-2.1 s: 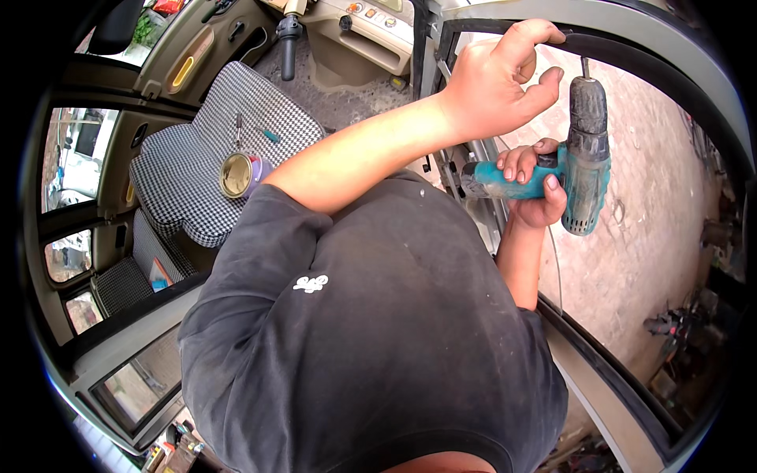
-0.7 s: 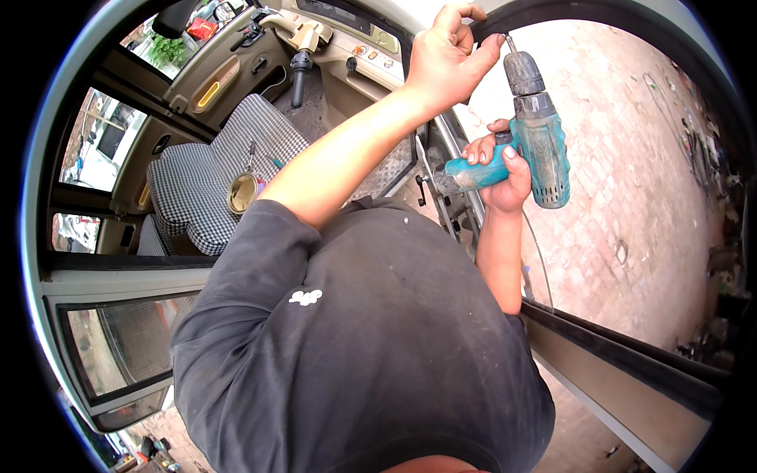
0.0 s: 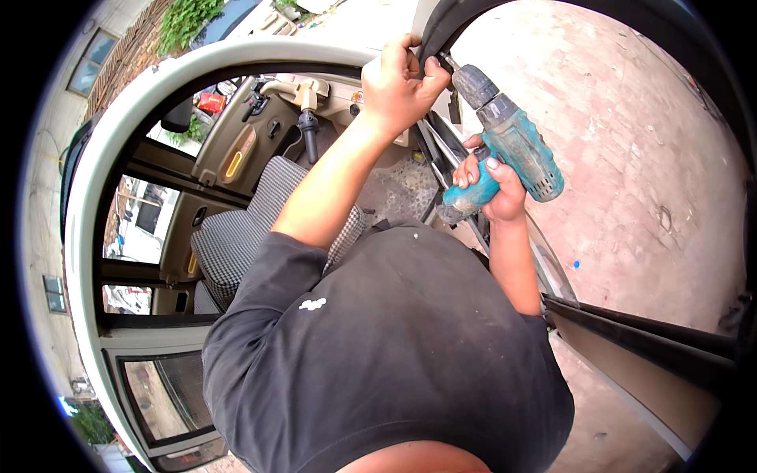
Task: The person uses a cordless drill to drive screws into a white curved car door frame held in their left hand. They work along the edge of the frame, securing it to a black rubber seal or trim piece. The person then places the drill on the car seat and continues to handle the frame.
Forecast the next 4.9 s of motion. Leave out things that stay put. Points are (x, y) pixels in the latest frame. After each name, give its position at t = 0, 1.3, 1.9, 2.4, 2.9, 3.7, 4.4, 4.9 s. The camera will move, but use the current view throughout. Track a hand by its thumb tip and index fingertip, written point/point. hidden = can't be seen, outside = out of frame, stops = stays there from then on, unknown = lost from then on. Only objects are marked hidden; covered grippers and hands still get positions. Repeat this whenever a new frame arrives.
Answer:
teal cordless drill: (512, 140) (504, 147) (480, 149) (468, 149) (450, 145) (531, 174) (546, 160) (547, 158)
left hand: (433, 58)/(418, 39) (442, 55)/(431, 35) (445, 56)/(434, 38) (439, 58)/(430, 40) (432, 62)/(427, 42) (462, 75)/(454, 57) (465, 57)/(460, 60) (458, 46)/(453, 74)
right hand: (490, 162)/(467, 141) (476, 161)/(468, 139) (457, 153)/(457, 147) (451, 148)/(456, 145) (445, 134)/(452, 123) (497, 189)/(489, 163) (519, 187)/(506, 159) (520, 187)/(505, 157)

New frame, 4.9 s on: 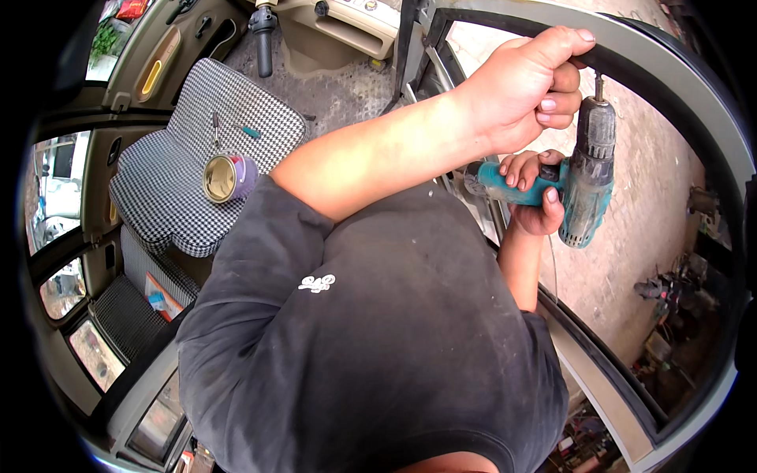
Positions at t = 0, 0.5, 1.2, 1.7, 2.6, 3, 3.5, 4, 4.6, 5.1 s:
teal cordless drill: (588, 183) (590, 184) (588, 184) (588, 186) (589, 193) (569, 189) (547, 156) (543, 134) (548, 138) (549, 144)
left hand: (584, 40)/(557, 63) (584, 58)/(549, 64) (575, 51)/(547, 62) (579, 51)/(557, 59) (576, 46)/(547, 55) (560, 25)/(533, 46) outside/(531, 28) outside/(529, 16) stops
right hand: (550, 196)/(542, 153) (552, 194)/(546, 150) (548, 193)/(542, 152) (552, 196)/(533, 168) (550, 205)/(548, 160) (535, 195)/(528, 152) (514, 163)/(513, 132) (511, 144)/(513, 114) (513, 145)/(521, 120) (516, 151)/(524, 125)

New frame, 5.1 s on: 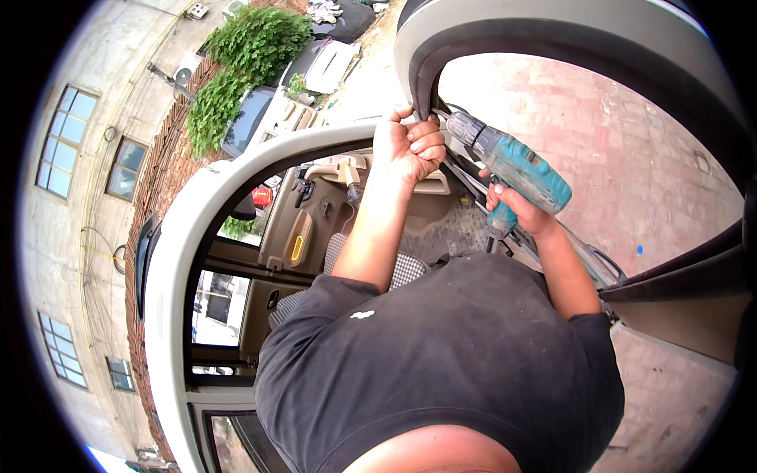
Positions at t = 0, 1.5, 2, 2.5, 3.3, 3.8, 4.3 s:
right hand: (498, 189)/(488, 169) (511, 193)/(491, 184) stops

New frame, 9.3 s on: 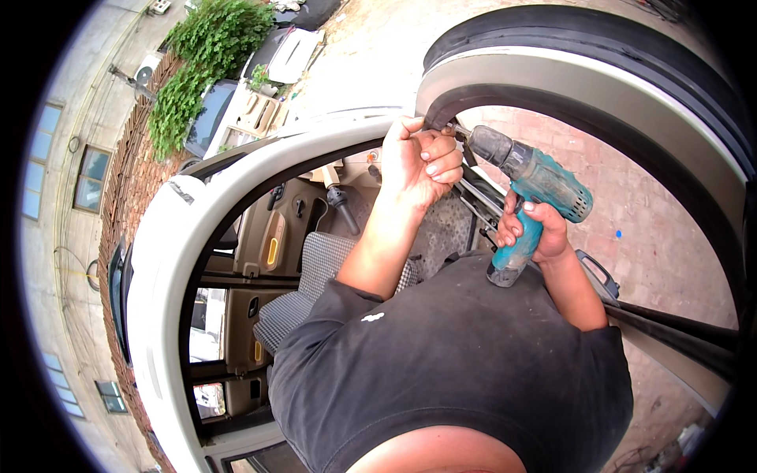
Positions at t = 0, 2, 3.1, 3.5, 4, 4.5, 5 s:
teal cordless drill: (539, 177) (539, 178) (520, 170) stops
left hand: (415, 117)/(443, 134) (422, 122)/(453, 136) (408, 103)/(426, 124) (412, 104)/(431, 125) (413, 106)/(434, 125) stops
right hand: (530, 205)/(509, 205) (531, 210)/(504, 199) (506, 198)/(480, 185) (507, 197)/(481, 186) (510, 194)/(483, 185) (515, 191)/(489, 187) unknown

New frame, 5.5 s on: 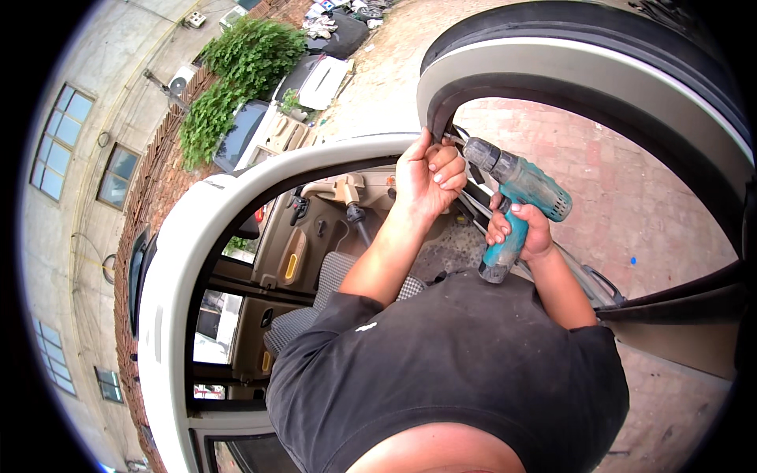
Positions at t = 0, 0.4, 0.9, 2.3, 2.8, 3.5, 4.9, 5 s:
teal cordless drill: (525, 183) (535, 188) (549, 206) (533, 226) (533, 226) (536, 230) (541, 233) (543, 236)
left hand: (421, 128)/(442, 142) (428, 134)/(454, 147) (470, 156)/(443, 132) (436, 137)/(460, 124) (432, 135)/(458, 125) stops
right hand: (516, 207)/(494, 203) (520, 215)/(502, 208) (526, 233)/(520, 222) (502, 230)/(507, 228) (501, 232)/(505, 228) (506, 232)/(510, 227) (512, 235)/(513, 226) (514, 236)/(516, 228)

